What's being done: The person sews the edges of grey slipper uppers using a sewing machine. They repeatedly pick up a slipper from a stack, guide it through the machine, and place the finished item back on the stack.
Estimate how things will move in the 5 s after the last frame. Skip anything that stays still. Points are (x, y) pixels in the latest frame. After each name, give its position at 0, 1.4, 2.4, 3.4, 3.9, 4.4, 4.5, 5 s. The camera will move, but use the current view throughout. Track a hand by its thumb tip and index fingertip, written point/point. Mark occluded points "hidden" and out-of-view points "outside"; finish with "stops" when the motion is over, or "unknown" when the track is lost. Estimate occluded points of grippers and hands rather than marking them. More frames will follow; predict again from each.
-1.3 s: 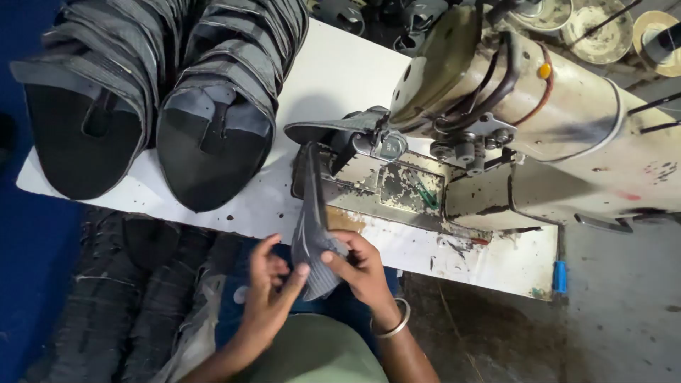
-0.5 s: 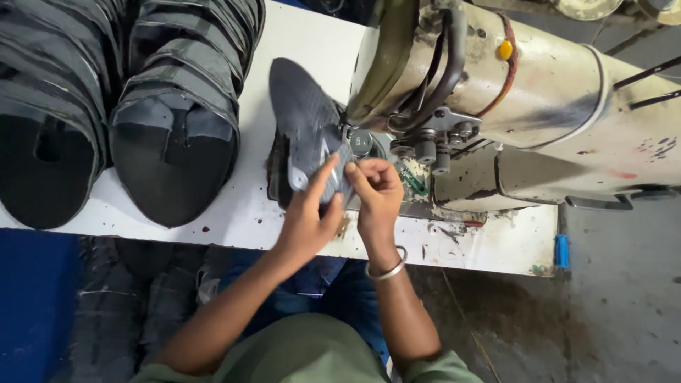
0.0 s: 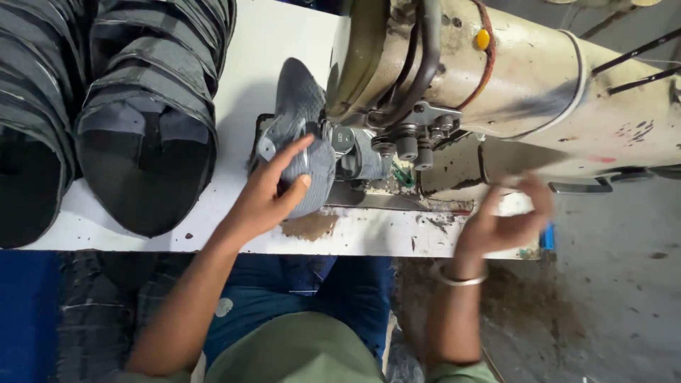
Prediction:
grey slipper upper with black lining: (300, 144) (290, 132) (306, 158) (297, 130) (295, 141) (293, 148) (295, 148) (291, 142)
left hand: (308, 177)/(310, 135) (301, 194)/(293, 159) (291, 166)/(292, 127) (297, 179)/(295, 141) (305, 155)/(296, 111) (314, 177)/(303, 149) (315, 174)/(301, 144) (315, 139)/(300, 103)
right hand: (498, 178)/(517, 182) (401, 132)/(393, 120) (329, 172)/(319, 158) (322, 156)/(311, 151) (323, 181)/(309, 172) (332, 161)/(321, 157) (330, 160)/(320, 153) (329, 165)/(318, 152)

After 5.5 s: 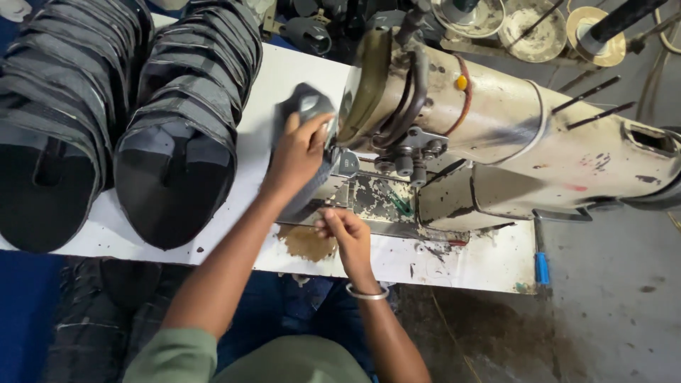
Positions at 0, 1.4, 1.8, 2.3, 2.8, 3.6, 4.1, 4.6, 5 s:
grey slipper upper with black lining: (309, 144) (300, 165) (300, 165) (300, 165) (300, 165) (300, 165) (357, 171) hidden hidden
grey slipper upper with black lining: (43, 181) (170, 269) (273, 287) (277, 255) (299, 178) (310, 177) (308, 173) (297, 162) (305, 180)
left hand: (319, 124)/(321, 108) (270, 271)/(258, 267) (289, 326)/(294, 313) (295, 311)/(269, 267) (337, 236)/(326, 200) (321, 207)/(324, 174) (319, 214)/(323, 176) (315, 212)/(316, 178) (311, 233)/(315, 207)
right hand: (331, 214)/(322, 213) (347, 239)/(345, 241) (300, 322)/(300, 299) (315, 285)/(312, 267) (342, 203)/(349, 198) (489, 223)/(493, 225) (361, 198)/(380, 181) (399, 153)/(401, 144) (347, 199)/(333, 207)

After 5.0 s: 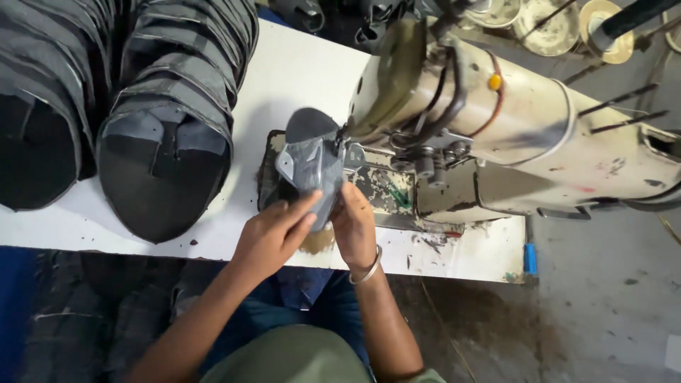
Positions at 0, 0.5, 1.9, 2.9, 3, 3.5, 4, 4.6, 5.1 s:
grey slipper upper with black lining: (314, 168) (316, 184) (310, 162) (299, 166) (296, 165) (301, 152) (310, 140) stops
grey slipper upper with black lining: (165, 172) (165, 172) (165, 172) (165, 172) (165, 172) (165, 172) (165, 172) (161, 181) (259, 243)
left hand: (313, 222)/(318, 195) (312, 189)/(314, 163) (314, 189)/(314, 153) (321, 178)/(310, 152) (320, 173)/(309, 146) (316, 130)/(313, 110) (274, 99)/(272, 75) (239, 143)/(210, 123) (274, 311)/(292, 291)
right hand: (350, 187)/(335, 194) (339, 191)/(331, 176) (333, 191)/(322, 187) (332, 183)/(321, 177) (329, 190)/(319, 180) (343, 240)/(339, 239) (342, 242)/(343, 246) (341, 243)/(342, 245) (308, 281)/(318, 248)

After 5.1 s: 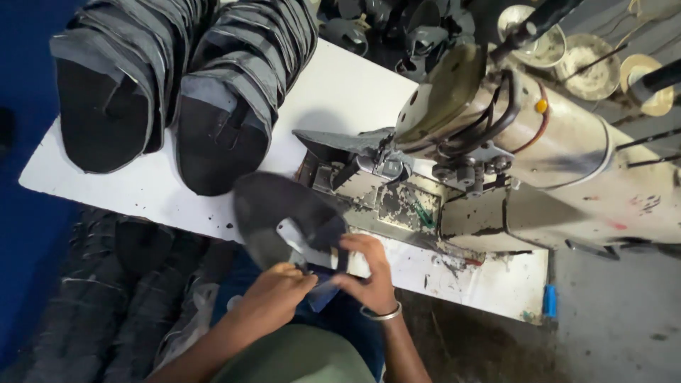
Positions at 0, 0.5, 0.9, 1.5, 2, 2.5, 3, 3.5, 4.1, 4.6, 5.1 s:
grey slipper upper with black lining: (349, 144) (349, 144) (349, 144) (349, 144) (349, 144) (349, 144) (376, 122) hidden hidden hidden hidden
grey slipper upper with black lining: (293, 226) (302, 240) (317, 211) (354, 155) (357, 160) (358, 158) (358, 160) (358, 148) (352, 171) (357, 162) (357, 148)
left hand: (294, 295)/(313, 279) (297, 273)/(279, 240) (324, 277)/(327, 255) (361, 202)/(360, 169) (352, 181)/(356, 149) (349, 188)/(353, 152) (352, 193)/(362, 157) (345, 203)/(348, 176) (334, 202)/(345, 172) (353, 175)/(355, 141) (363, 148)/(364, 118)
right hand: (334, 268)/(347, 238) (318, 271)/(318, 259) (339, 255)/(334, 244) (373, 186)/(390, 197) (530, 230)/(553, 241) (546, 237)/(560, 241) (401, 155)/(410, 139) (401, 188)/(378, 198) (363, 191)/(362, 169) (365, 189)/(362, 171) (347, 201)/(344, 199)

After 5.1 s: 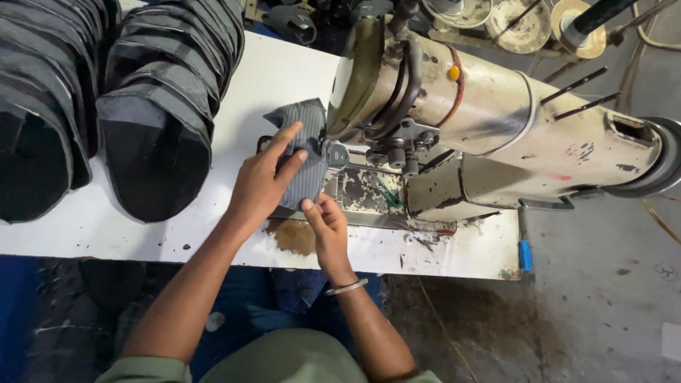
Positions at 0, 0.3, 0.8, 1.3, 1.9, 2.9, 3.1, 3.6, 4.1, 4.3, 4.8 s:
grey slipper upper with black lining: (300, 154) (298, 154) (290, 157) (291, 176) (287, 165) (275, 157) stops
grey slipper upper with black lining: (26, 154) (26, 154) (26, 154) (26, 154) (26, 154) (26, 154) (22, 162) (134, 254) (256, 243) (259, 245) (243, 281)
left hand: (303, 154)/(298, 123) (295, 194)/(298, 171) (303, 171)/(305, 140) (303, 191)/(286, 162) (304, 157)/(292, 129) (104, 126)/(60, 123) (75, 123)/(27, 115) (216, 226)/(195, 226) (261, 302)/(266, 275) (268, 300)/(218, 264) (235, 316)/(241, 278)
right hand: (307, 207)/(304, 205) (309, 195)/(303, 188) (310, 199)/(300, 190) (320, 181)/(309, 176) (319, 197)/(311, 185) (321, 242)/(323, 245) (321, 242)/(323, 244) (327, 239)/(329, 242) (274, 321)/(275, 289) (276, 293)/(278, 270) (277, 330)/(270, 325)

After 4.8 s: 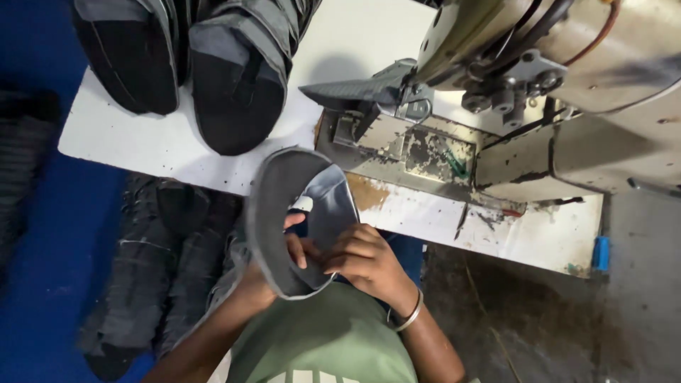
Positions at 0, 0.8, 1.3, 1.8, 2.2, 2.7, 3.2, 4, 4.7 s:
grey slipper upper with black lining: (362, 91) (362, 91) (362, 91) (362, 91) (362, 91) (425, 133) hidden hidden hidden
grey slipper upper with black lining: (303, 221) (316, 193) (364, 123) (372, 128) (378, 114) (375, 112) (375, 107) (374, 128) (381, 108)
left hand: (292, 254)/(298, 219) (339, 260)/(317, 229) (390, 170)/(386, 130) (375, 147)/(379, 109) (378, 147)/(386, 108) (383, 144)/(387, 104) (371, 179)/(365, 141) (361, 154)/(362, 113) (374, 109)/(373, 71)
right hand: (333, 275)/(328, 268) (348, 232)/(344, 223) (394, 153)/(400, 146) (599, 188)/(624, 192) (608, 188)/(619, 191) (416, 132)/(431, 103) (466, 126)/(449, 130) (393, 143)/(388, 122) (381, 151)/(374, 138)

